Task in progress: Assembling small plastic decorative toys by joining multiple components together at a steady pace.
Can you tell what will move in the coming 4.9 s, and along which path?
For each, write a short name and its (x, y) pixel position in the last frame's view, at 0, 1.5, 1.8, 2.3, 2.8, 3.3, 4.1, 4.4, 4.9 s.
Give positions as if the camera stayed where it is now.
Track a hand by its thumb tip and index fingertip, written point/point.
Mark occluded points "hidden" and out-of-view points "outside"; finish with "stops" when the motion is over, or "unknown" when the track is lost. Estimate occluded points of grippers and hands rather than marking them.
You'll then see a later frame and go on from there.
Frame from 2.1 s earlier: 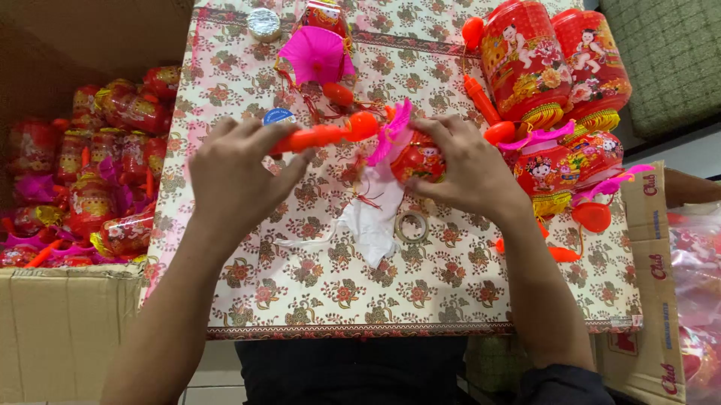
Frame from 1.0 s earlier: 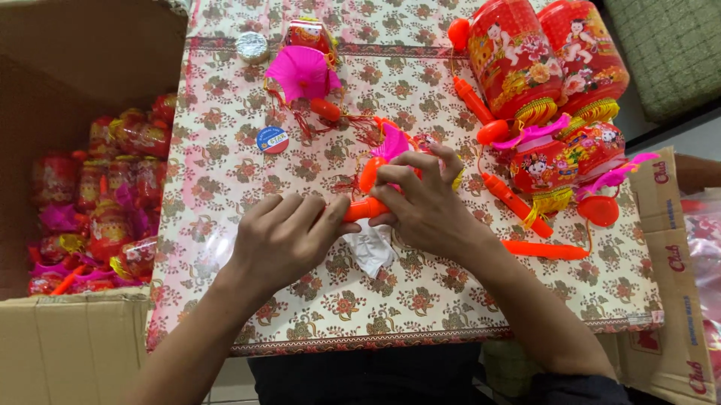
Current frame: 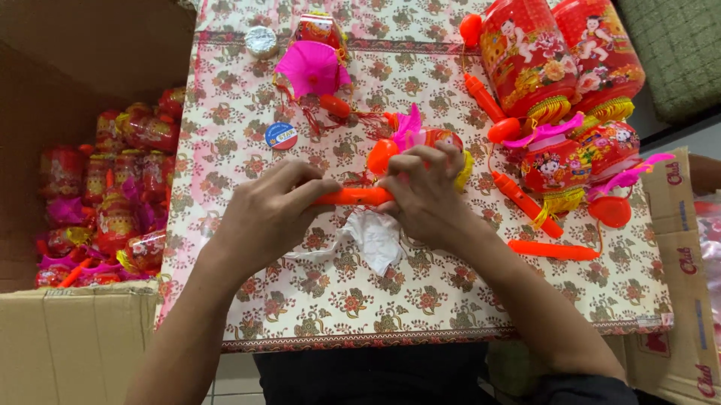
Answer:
orange lantern handle tube: (347, 197) (358, 211) (357, 211) (350, 230) (345, 224) (366, 236) hidden hidden hidden
left hand: (334, 202)/(339, 185) (349, 202)/(359, 215) (363, 217)/(353, 213) (351, 211)/(373, 218) (349, 192)/(366, 207) (364, 213)/(389, 214) (396, 246)/(402, 251) (424, 227)/(433, 222) (408, 233)/(408, 226)
right hand: (374, 215)/(390, 187) (371, 208)/(378, 195) (364, 225)/(381, 188) (371, 207)/(369, 202) (397, 174)/(394, 181) (385, 210)/(391, 197) (410, 180)/(419, 178) (397, 166)/(401, 155) (396, 176)/(399, 162)

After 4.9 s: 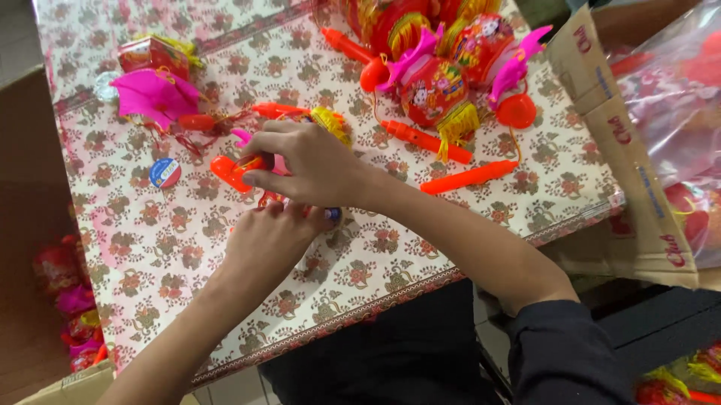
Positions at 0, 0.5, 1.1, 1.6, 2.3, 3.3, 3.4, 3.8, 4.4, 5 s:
orange lantern handle tube: hidden (286, 209) (298, 234) (279, 231) (228, 233) (185, 262) (179, 264) (157, 259) (192, 247) (193, 231)
left hand: (313, 221)/(310, 214) (300, 220)/(292, 214) (303, 233)/(302, 224) (300, 243)/(278, 218) (252, 231)/(234, 223) (205, 270)/(219, 257) (187, 273)/(208, 262) (155, 259)/(191, 259) (190, 244)/(210, 268) (203, 239)/(206, 213)
right hand: (242, 180)/(247, 163) (245, 178)/(246, 161) (244, 183)/(247, 165) (237, 188)/(240, 175) (241, 194)/(249, 209) (200, 250)/(181, 249) (194, 258)/(183, 248) (161, 254)/(161, 245) (207, 234)/(210, 241) (210, 224)/(217, 209)

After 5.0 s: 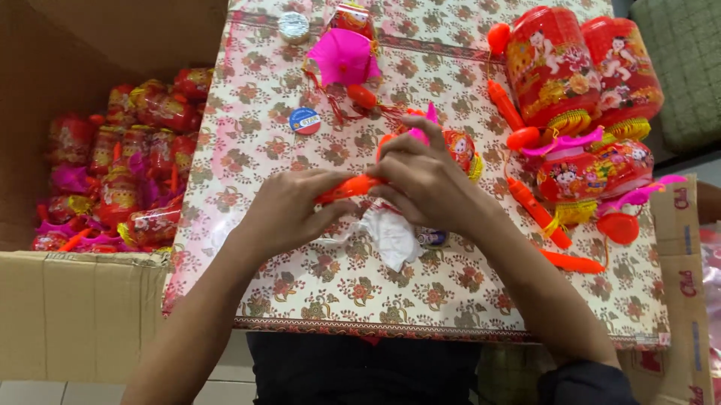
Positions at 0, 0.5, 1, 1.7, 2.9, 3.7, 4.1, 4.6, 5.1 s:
orange lantern handle tube: (345, 189) (347, 187) (351, 188) (339, 208) (347, 186) (351, 177) (347, 176) (359, 176) (362, 174)
left hand: (354, 201)/(359, 180) (329, 179)/(342, 198) (345, 178)/(355, 215) (335, 187)/(349, 233) (357, 212)/(351, 165) (361, 210)/(329, 158) (342, 189)/(325, 176) (335, 173)/(333, 204) (340, 176)/(349, 159)
right hand: (364, 192)/(376, 182) (377, 176)/(379, 183) (380, 175)/(383, 180) (379, 185)/(397, 213) (385, 192)/(396, 177) (386, 183)/(399, 173) (384, 176)/(396, 172) (382, 178)/(396, 172) (384, 178)/(392, 168)

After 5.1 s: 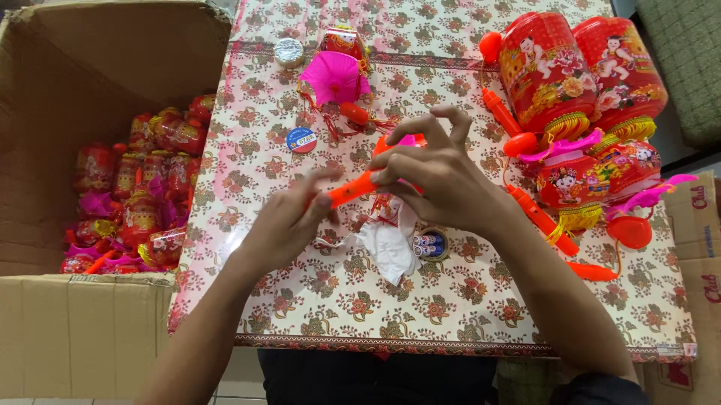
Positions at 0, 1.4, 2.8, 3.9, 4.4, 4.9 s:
round red lantern with pink top: (426, 149) (447, 147) (671, 111) (638, 101) stops
orange lantern handle tube: (347, 191) (326, 152) (649, 61) (572, 94) stops
hexagonal red lantern with pink roof: (338, 65) (338, 65) (338, 65) (350, 67) (376, 43) (348, 83)
orange lantern handle tube: (419, 136) (419, 136) (419, 136) (419, 136) (440, 126) (461, 171)
left hand: (330, 194)/(342, 176) (348, 167)/(345, 159) (658, 79)/(610, 77) (386, 42)/(341, 14) (419, 35)/(392, 23) unknown
right hand: (374, 193)/(379, 183) (434, 185)/(460, 111) (714, 114)/(700, 97) (625, 145)/(612, 132) (451, 162)/(460, 127) (474, 189)/(469, 169)

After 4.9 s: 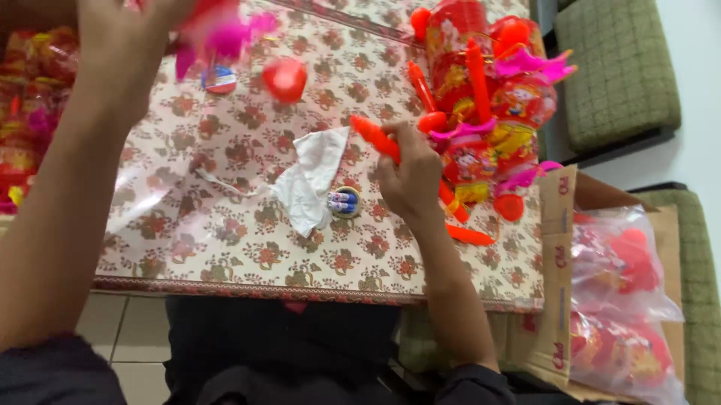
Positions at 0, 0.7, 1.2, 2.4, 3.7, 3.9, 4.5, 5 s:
hexagonal red lantern with pink roof: (275, 32) (219, 93) (240, 90) stops
orange lantern handle tube: (381, 141) (316, 171) (330, 179) (326, 183) (326, 182) (332, 178) (373, 151) (327, 195)
right hand: (386, 155)/(383, 137) (320, 181)/(315, 157) (324, 186)/(327, 171) (332, 194)/(325, 175) (335, 192)/(329, 176) (326, 189)/(327, 166) (363, 158)/(366, 137) (328, 202)/(330, 181)

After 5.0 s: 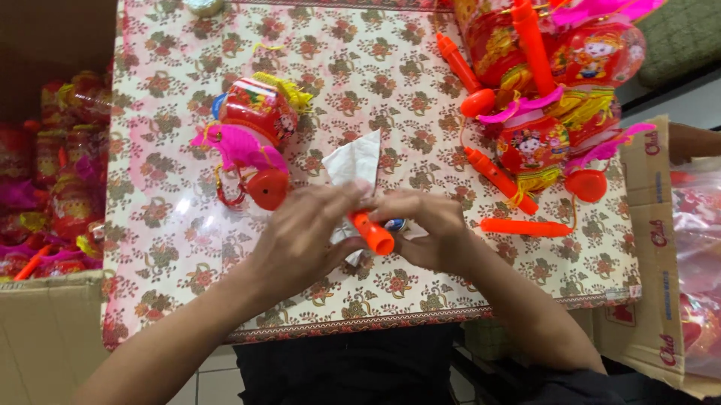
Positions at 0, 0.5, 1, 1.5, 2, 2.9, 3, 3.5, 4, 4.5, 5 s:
orange lantern handle tube: (370, 231) (339, 215) (362, 220) (368, 215) (364, 208) (321, 206) (332, 214) (353, 220) (360, 226) (350, 222) (344, 216)
blue and white battery: (384, 215) (383, 216) (410, 175) (400, 206) hidden hidden hidden hidden hidden hidden hidden
blue and white battery: (394, 223) (394, 223) (394, 223) hidden hidden (437, 175) (440, 192) (420, 221) (403, 241) hidden hidden
left hand: (370, 240)/(367, 183) (343, 217)/(341, 189) (354, 225)/(365, 200) (355, 223)/(372, 198) (354, 220)/(367, 194) (325, 202)/(318, 181) (338, 209)/(338, 187) (326, 217)/(357, 209) (342, 223)/(366, 214) (353, 225)/(374, 213) (341, 219)/(343, 198)
right hand: (370, 234)/(370, 212) (384, 222)/(364, 209) (410, 189)/(420, 167) (401, 211)/(406, 201) (386, 216)/(383, 200) (458, 172)/(460, 147) (461, 186)/(457, 166) (406, 232)/(429, 198) (385, 249)/(425, 249) (365, 258)/(365, 230) (381, 227)/(388, 207)

